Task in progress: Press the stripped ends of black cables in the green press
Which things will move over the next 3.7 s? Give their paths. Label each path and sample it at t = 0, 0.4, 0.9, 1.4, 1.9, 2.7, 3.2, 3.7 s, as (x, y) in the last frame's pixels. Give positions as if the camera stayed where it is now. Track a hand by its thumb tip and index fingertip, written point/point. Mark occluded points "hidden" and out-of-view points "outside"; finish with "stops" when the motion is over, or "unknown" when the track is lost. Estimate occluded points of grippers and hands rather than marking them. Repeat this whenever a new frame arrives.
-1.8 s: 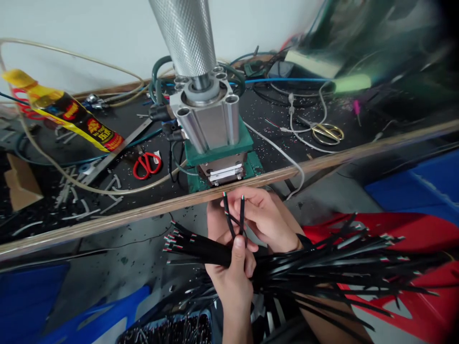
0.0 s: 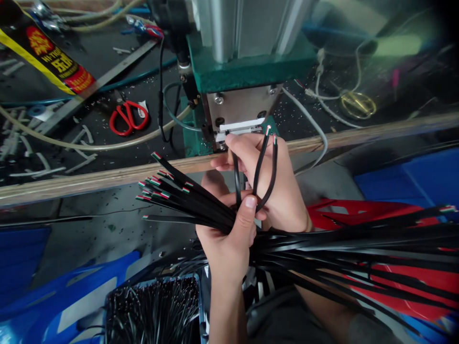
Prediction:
bundle of black cables: (252, 243) (254, 245) (267, 247) (278, 244) (277, 248) (259, 245) stops
left hand: (260, 195)/(253, 196) (256, 196)/(251, 195) (248, 204)/(260, 213) (272, 214)/(269, 224) (273, 212)/(269, 222) (259, 203)/(256, 212) (258, 204)/(260, 214) (256, 206)/(255, 212)
right hand: (218, 123)/(236, 168) (219, 125)/(234, 168) (250, 159)/(253, 193) (234, 192)/(243, 201) (239, 148)/(243, 180) (223, 134)/(231, 166) (219, 134)/(235, 165) (218, 133)/(230, 168)

